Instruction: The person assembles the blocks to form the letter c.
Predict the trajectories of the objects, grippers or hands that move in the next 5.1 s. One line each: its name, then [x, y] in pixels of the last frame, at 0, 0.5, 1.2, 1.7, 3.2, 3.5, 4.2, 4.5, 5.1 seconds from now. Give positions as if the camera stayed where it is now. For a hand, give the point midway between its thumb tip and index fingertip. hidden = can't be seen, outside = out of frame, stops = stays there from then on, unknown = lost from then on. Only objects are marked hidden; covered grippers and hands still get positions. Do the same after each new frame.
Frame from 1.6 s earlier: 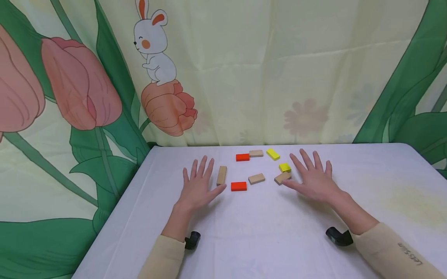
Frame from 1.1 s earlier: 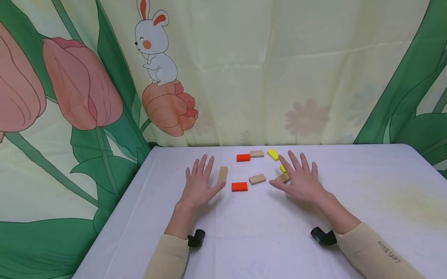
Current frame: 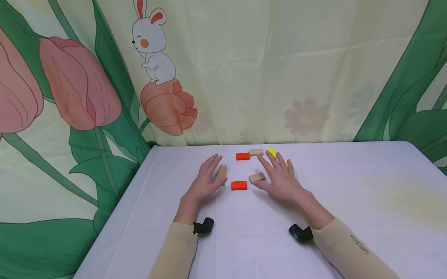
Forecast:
plain wooden block: [223, 172] [223, 172] [223, 172] [222, 175] [230, 174] [233, 173] stops
left hand: [226, 168] [228, 168] [228, 170] [227, 173] [234, 174] stops
right hand: [259, 169] [251, 173] [244, 179] [243, 185] [249, 191] stops

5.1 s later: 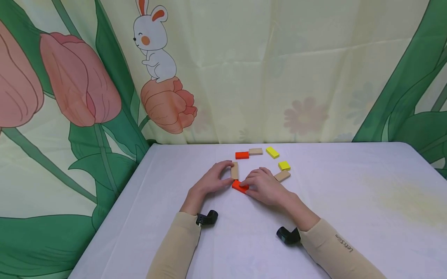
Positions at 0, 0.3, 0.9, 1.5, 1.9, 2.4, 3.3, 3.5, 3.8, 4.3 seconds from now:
plain wooden block: [252, 178] [252, 178] [252, 178] [252, 178] [252, 178] [256, 177] [258, 180] [259, 183] [259, 187] [258, 189]
right hand: [246, 191] [246, 191] [245, 191] [246, 190] [249, 181] [256, 177] [262, 182] [262, 183] [263, 187] [262, 191]

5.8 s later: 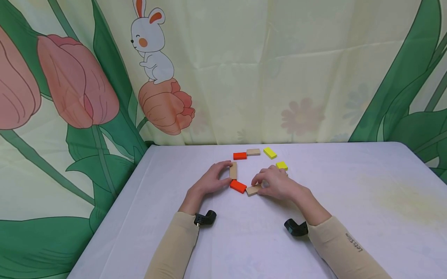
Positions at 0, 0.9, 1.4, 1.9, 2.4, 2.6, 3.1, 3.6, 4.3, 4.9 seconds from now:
right hand: [257, 191] [263, 183] [268, 179] [275, 176] [280, 177] [277, 179] [266, 186] [264, 189] [266, 192] [264, 194]

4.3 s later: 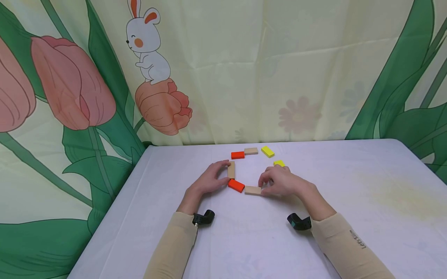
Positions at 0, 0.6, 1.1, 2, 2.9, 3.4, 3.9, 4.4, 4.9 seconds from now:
right hand: [263, 191] [262, 193] [261, 194] [260, 196] [260, 195] [260, 194] [261, 193] [267, 185] [275, 174]

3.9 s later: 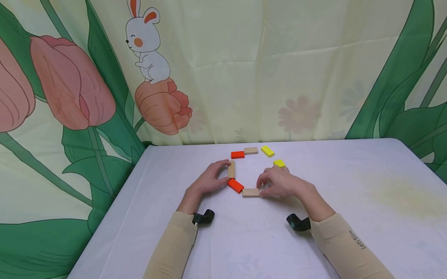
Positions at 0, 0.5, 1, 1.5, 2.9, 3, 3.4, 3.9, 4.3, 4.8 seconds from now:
plain wooden block: hidden hidden [276, 175] [277, 175] [267, 184] stops
right hand: [262, 193] [267, 185] [275, 174] [280, 175] [270, 185] [270, 185] [270, 187] [270, 189] [270, 187] [273, 179]

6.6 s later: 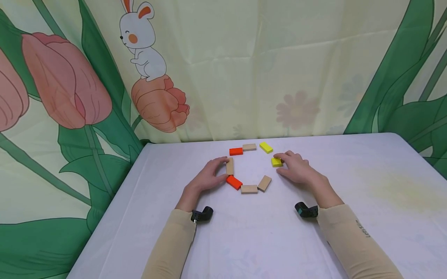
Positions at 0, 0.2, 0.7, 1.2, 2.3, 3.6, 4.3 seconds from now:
short yellow block: [277, 162] [275, 164] [270, 167] [269, 170] stops
right hand: [279, 164] [278, 166] [274, 169] [272, 171] [272, 172] [271, 165] [260, 160]

